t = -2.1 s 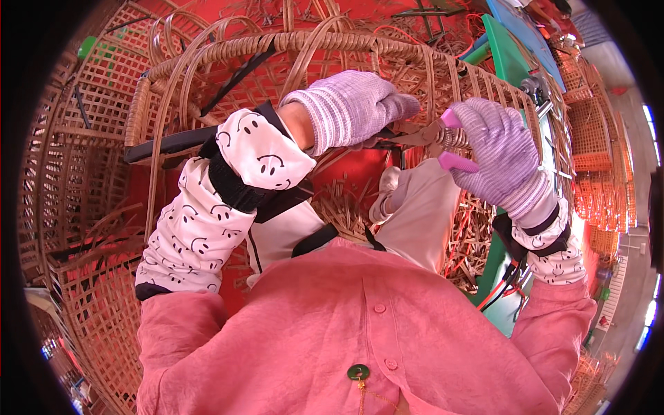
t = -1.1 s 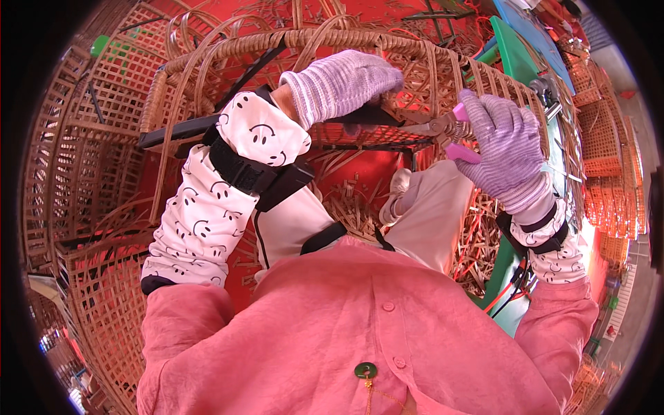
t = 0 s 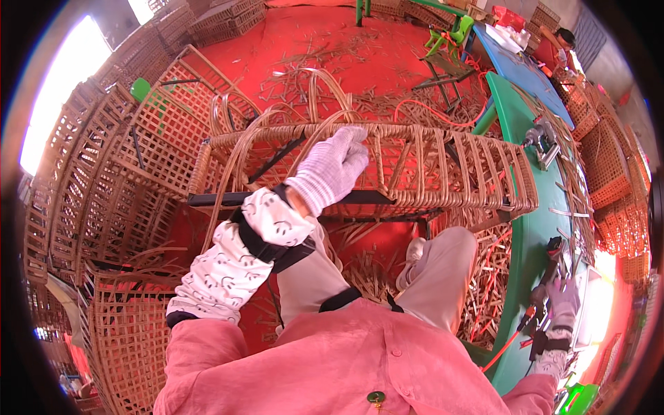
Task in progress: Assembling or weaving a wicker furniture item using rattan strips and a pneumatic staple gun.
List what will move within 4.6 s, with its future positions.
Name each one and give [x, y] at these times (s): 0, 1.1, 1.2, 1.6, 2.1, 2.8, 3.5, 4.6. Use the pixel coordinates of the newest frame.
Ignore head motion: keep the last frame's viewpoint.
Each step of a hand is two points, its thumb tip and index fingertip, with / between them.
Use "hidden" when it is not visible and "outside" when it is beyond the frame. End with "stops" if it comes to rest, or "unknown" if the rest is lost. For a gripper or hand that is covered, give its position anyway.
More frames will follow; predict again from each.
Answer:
woven wicker furniture frame: [358, 166] [377, 168] [377, 168] [370, 172] [366, 178] [362, 179] [364, 175] [375, 170]
pink-handled cutters: [561, 276] [548, 311] [548, 311] [548, 311] [548, 311] [548, 311] hidden hidden
bunch of rattan strips: [320, 135] [383, 218] [383, 218] [389, 217] [399, 196] [401, 190] [392, 144] [367, 142]
left hand: [363, 153]/[363, 131] [405, 155]/[395, 164] [408, 157]/[397, 164] [397, 152]/[390, 158] [390, 187]/[382, 156] [399, 186]/[399, 172] [394, 180]/[396, 171] [378, 159]/[387, 166]
right hand: [553, 283]/[570, 275] [375, 252]/[366, 261] [373, 255]/[369, 268] [379, 233]/[376, 239] [400, 178]/[387, 167] [407, 197]/[391, 187] [402, 178]/[406, 191] [387, 217]/[400, 198]

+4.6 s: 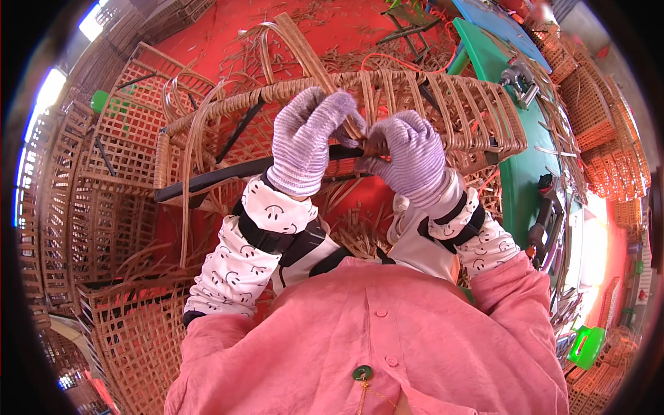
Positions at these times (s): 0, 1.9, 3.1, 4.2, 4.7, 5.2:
woven wicker furniture frame: [342, 116] [320, 137] [318, 137] [320, 131] [314, 127] [310, 131]
bunch of rattan strips: [327, 85] [355, 133] [351, 157] [355, 147] [383, 136] [380, 136]
left hand: [342, 99]/[353, 108] [342, 118]/[342, 125] [330, 152]/[331, 147] [346, 152]/[341, 149] [349, 150]/[347, 144] [355, 166]/[358, 153]
right hand: [364, 165]/[374, 142] [362, 175]/[367, 149] [345, 186]/[353, 146] [392, 160]/[372, 133] [383, 111]/[386, 99] [383, 116]/[389, 105]

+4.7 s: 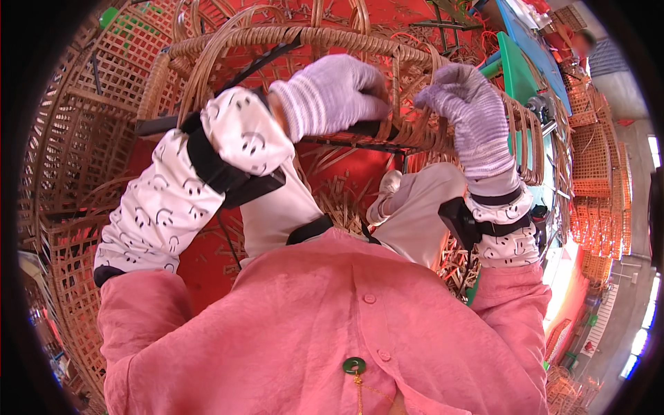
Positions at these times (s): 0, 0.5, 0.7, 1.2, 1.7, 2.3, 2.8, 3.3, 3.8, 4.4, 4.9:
woven wicker furniture frame: [348, 81] [345, 84] [352, 88] [356, 93] [355, 91] [354, 90] [352, 92] [357, 91] [355, 95] stops
bunch of rattan strips: [423, 116] [422, 115] [429, 121] [428, 120] [444, 116] [441, 107] [443, 102] [431, 122] [432, 104] stops
left hand: [381, 118]/[377, 110] [385, 137]/[390, 124] [378, 151]/[385, 136] [375, 154]/[384, 138] [378, 154]/[382, 138] [379, 157]/[385, 141] [388, 136]/[386, 127] [410, 165]/[402, 134] [380, 159]/[391, 138] [376, 159]/[381, 147] [370, 163]/[374, 142]
right hand: [433, 92]/[440, 81] [431, 96]/[442, 88] [434, 99]/[447, 93] [428, 135]/[428, 85] [424, 148]/[436, 156] [424, 129]/[435, 136] [424, 125]/[440, 81] [434, 93]/[438, 83] [393, 171]/[409, 123] [381, 167]/[396, 133] [400, 179]/[401, 134]

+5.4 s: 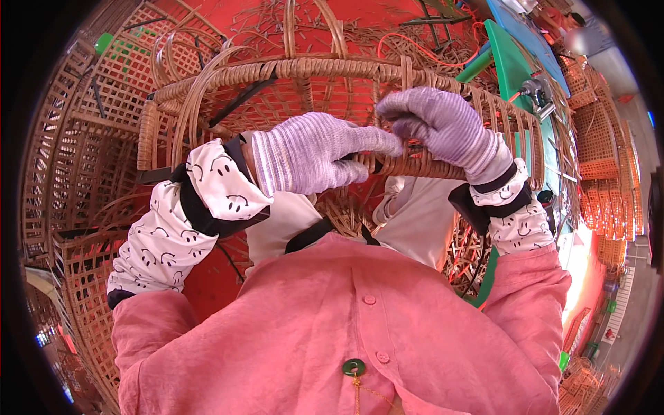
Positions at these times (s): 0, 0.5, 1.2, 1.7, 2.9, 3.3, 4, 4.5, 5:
woven wicker furniture frame: [337, 109] [355, 112] [450, 122] [443, 116] [354, 117] [346, 116] [356, 110] [435, 113] [469, 126]
pink-handled cutters: hidden hidden [543, 266] [543, 266] hidden hidden hidden hidden [534, 282]
grey pneumatic staple gun: [545, 224] [545, 224] [545, 224] [545, 224] [528, 216] [513, 205] [536, 217] [543, 242] [539, 224]
bunch of rattan strips: [407, 99] [408, 114] [434, 103] [424, 94] [456, 108] [452, 107] [451, 110] [439, 104] [424, 96]
left hand: [357, 173]/[393, 152] [357, 173]/[401, 159] [382, 167]/[425, 150] [376, 155]/[411, 136] [410, 185]/[446, 166] [410, 186]/[443, 167] [400, 196]/[447, 165] [402, 176]/[425, 150] [396, 148]/[399, 140]
right hand: [394, 128]/[382, 106] [435, 93]/[444, 68] [546, 232]/[557, 235] [544, 245]/[557, 247] [518, 272]/[516, 233] [518, 267]/[511, 229] [532, 282]/[533, 244] [534, 232]/[538, 235] [526, 283]/[542, 283]

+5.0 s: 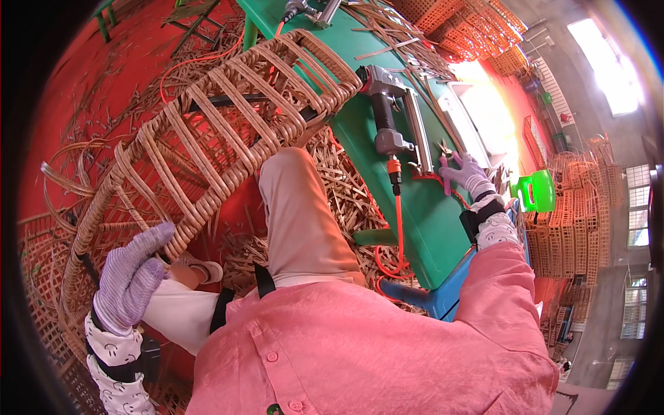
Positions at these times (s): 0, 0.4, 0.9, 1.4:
woven wicker furniture frame: [202, 145] [146, 211] [120, 240] [114, 242]
pink-handled cutters: [448, 164] [471, 161] [185, 252] [162, 259]
bunch of rattan strips: [140, 185] [154, 175] [146, 172] [138, 173]
left hand: [157, 262]/[165, 236] [165, 240]/[184, 220] [168, 229]/[191, 207] [164, 232]/[185, 206]
right hand: [442, 170]/[460, 154] [460, 159]/[465, 152] [256, 214]/[214, 181] [221, 219]/[188, 193]

